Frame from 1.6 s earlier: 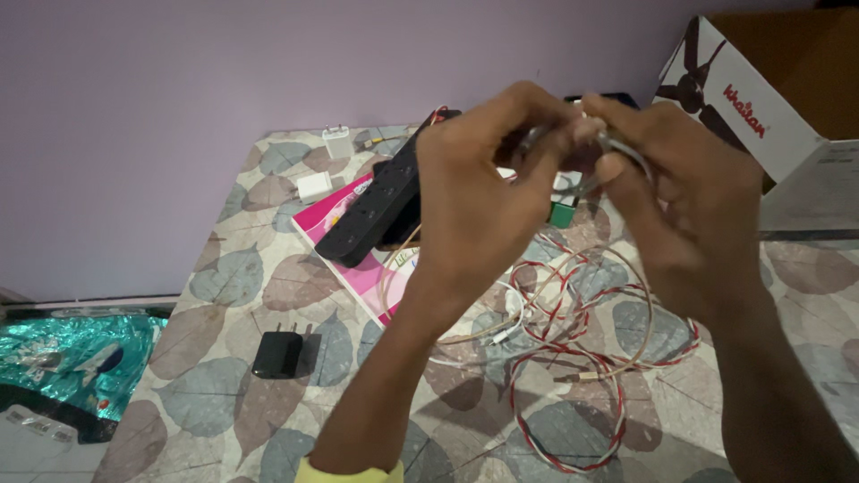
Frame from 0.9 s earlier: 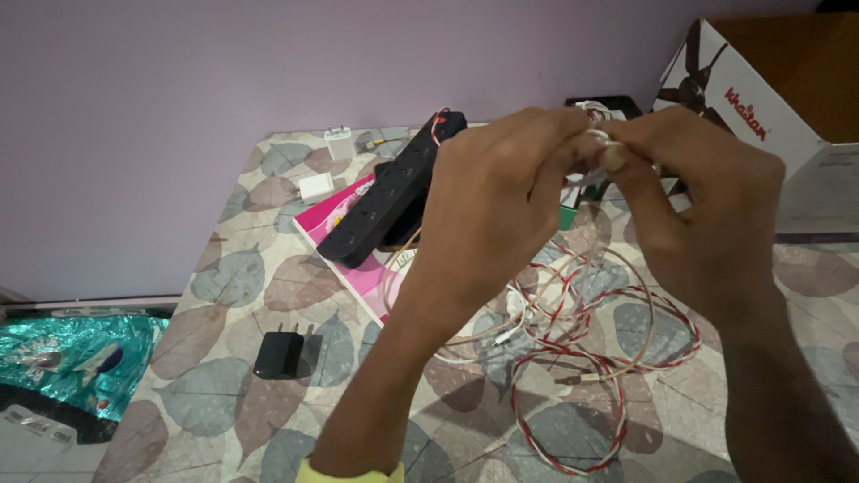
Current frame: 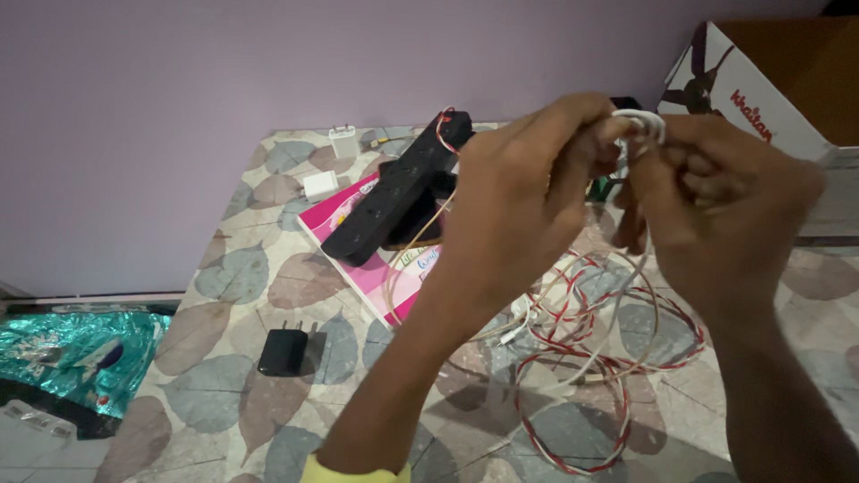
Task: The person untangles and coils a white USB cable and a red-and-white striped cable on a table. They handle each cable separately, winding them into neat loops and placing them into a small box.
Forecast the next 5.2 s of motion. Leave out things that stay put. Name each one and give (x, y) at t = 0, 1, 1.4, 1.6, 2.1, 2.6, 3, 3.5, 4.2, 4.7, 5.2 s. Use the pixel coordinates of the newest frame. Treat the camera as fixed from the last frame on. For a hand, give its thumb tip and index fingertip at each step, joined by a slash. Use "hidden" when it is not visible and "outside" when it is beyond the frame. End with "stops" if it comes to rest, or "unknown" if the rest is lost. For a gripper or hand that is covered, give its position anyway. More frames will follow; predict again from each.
white USB cable: (636, 134) (614, 133) (599, 144) (592, 140) (586, 140) (597, 157) (596, 143) (613, 138) (631, 131) (614, 131) (618, 124)
left hand: (602, 127)/(605, 114) (567, 125)/(584, 113) (591, 126)/(593, 117) (582, 113)/(584, 108) (575, 106)/(585, 102) (594, 126)/(598, 126) (563, 117)/(580, 105) (589, 139)/(604, 117) (627, 134)/(630, 104) (586, 109)/(598, 85) (596, 124)/(611, 92)
right hand: (645, 145)/(637, 122) (648, 134)/(628, 122) (622, 141)/(611, 117) (628, 140)/(612, 122) (628, 148)/(611, 129) (622, 153)/(613, 137) (623, 166)/(624, 148) (617, 161)/(623, 151) (631, 162)/(635, 153) (635, 150)/(659, 106) (645, 132)/(647, 111)

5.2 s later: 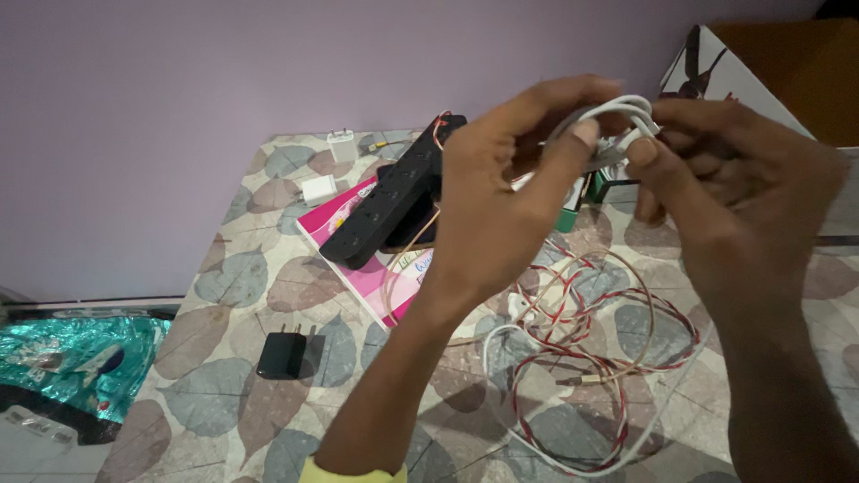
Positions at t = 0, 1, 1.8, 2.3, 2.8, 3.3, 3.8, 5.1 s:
white USB cable: (612, 127) (582, 151) (581, 145) (575, 137) (616, 147) (590, 168) (598, 159) (596, 157)
left hand: (590, 128)/(604, 96) (603, 145)/(600, 116) (589, 128)/(592, 110) (577, 116)/(582, 103) (603, 139)/(603, 119) (571, 166)/(591, 137) (562, 139)/(579, 115) (593, 153)/(592, 141)
right hand: (639, 135)/(640, 114) (635, 149)/(621, 143) (666, 132)/(667, 124) (595, 172)/(618, 122) (644, 158)/(650, 104) (610, 167)/(666, 72) (603, 186)/(600, 140) (617, 165)/(616, 134)

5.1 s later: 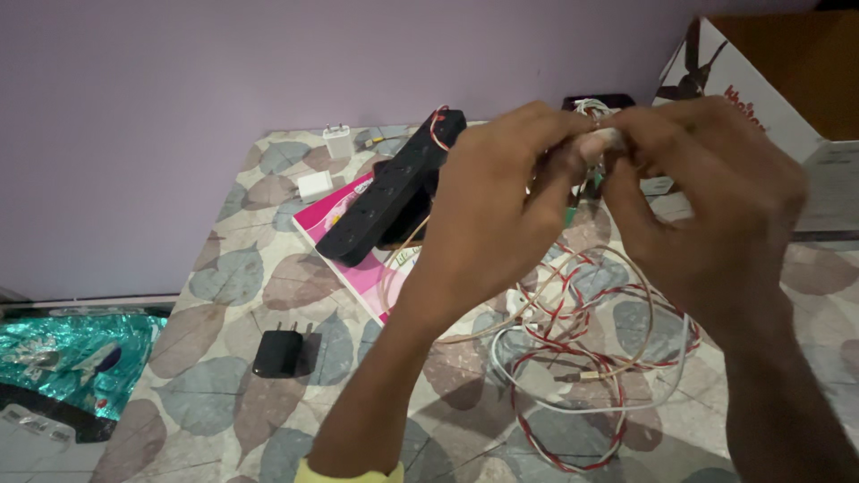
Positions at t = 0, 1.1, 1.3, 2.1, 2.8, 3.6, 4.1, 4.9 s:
white USB cable: (600, 148) (627, 175) (624, 178) (655, 172) (591, 146) (606, 114) (598, 136) (611, 127)
left hand: (596, 144)/(596, 132) (594, 121)/(609, 173) (603, 118)/(608, 188) (620, 120)/(648, 170) (571, 91)/(586, 118) (637, 128)/(607, 111) (595, 126)/(599, 102) (570, 125)/(574, 101)
right hand: (620, 156)/(620, 124) (651, 174)/(650, 161) (649, 174)/(655, 171) (635, 141)/(663, 121) (603, 175)/(604, 116) (651, 143)/(635, 101) (616, 160)/(614, 121) (628, 138)/(634, 108)

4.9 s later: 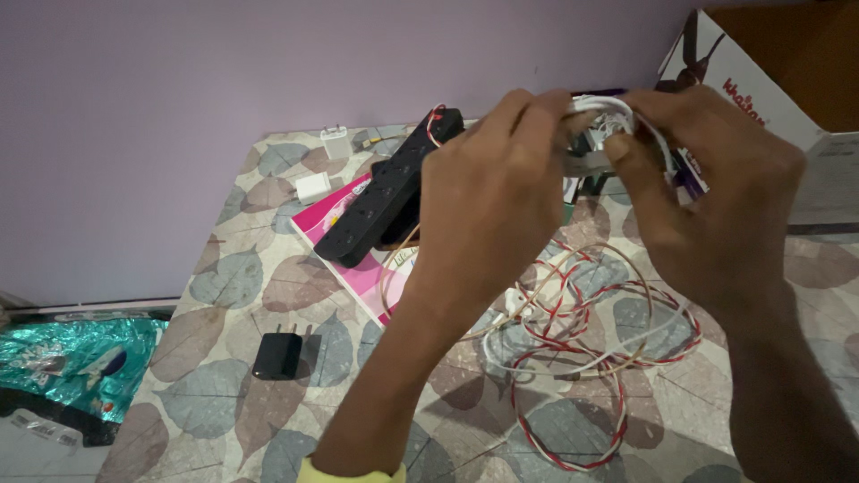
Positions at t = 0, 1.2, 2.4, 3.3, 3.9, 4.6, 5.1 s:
white USB cable: (601, 123) (606, 131) (574, 130) (584, 133) (582, 138) (589, 137) (586, 144)
left hand: (561, 122)/(564, 98) (603, 131)/(599, 114) (556, 93)/(549, 103) (605, 140)/(592, 98) (572, 153)/(579, 93) (556, 127)/(586, 86) (559, 136)/(575, 110)
right hand: (619, 135)/(625, 104) (631, 124)/(642, 107) (606, 151)/(605, 111) (601, 147)/(600, 130) (617, 153)/(603, 152) (617, 142)/(584, 138) (619, 137)/(597, 134)

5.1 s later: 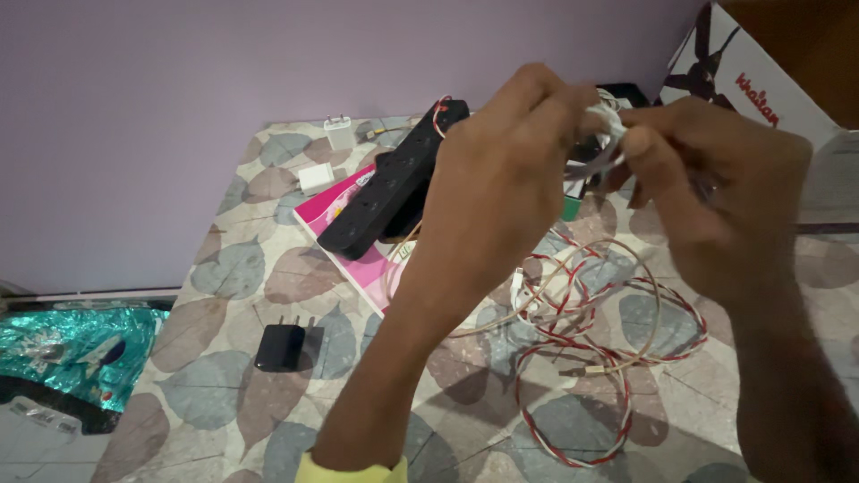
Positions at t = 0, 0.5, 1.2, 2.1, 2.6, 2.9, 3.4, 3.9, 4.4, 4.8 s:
white USB cable: (599, 137) (597, 133) (586, 108) (609, 100) (600, 145) (589, 118) (557, 147) (565, 156) (570, 145) (591, 134)
left hand: (571, 128)/(589, 101) (594, 137)/(584, 110) (563, 100)/(554, 77) (604, 119)/(605, 45) (607, 115)/(605, 122) (595, 105)/(601, 94) (587, 122)/(586, 119) (615, 148)/(591, 156) (581, 98)/(585, 107) (576, 99)/(584, 94)
right hand: (633, 130)/(610, 127) (625, 136)/(600, 106) (631, 146)/(635, 145) (639, 110)/(681, 85) (627, 139)/(628, 116) (635, 133)/(620, 108) (608, 143)/(601, 120) (609, 159)/(596, 156) (589, 167)/(595, 98) (577, 166)/(635, 73)

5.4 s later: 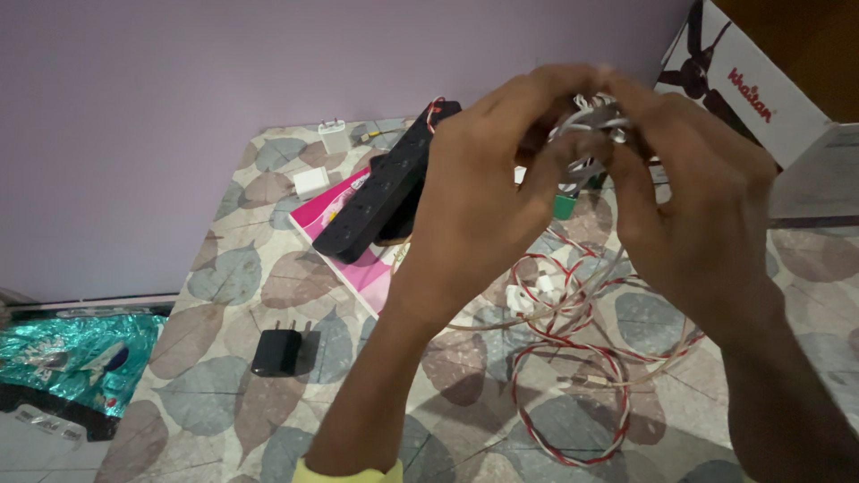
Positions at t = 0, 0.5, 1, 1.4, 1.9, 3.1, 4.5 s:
white USB cable: (585, 140) (599, 123) (582, 129) (586, 132) (595, 122) (585, 112) (587, 105)
left hand: (577, 131)/(589, 82) (588, 121)/(600, 74) (580, 124)/(584, 93) (589, 142)/(577, 114) (566, 123)/(566, 93) (556, 113)/(552, 82) (539, 113)/(558, 64)
right hand: (624, 133)/(610, 72) (619, 129)/(622, 107) (600, 160)/(593, 127) (624, 128)/(608, 104) (616, 129)/(615, 96) (601, 134)/(611, 85) (598, 130)/(607, 59)

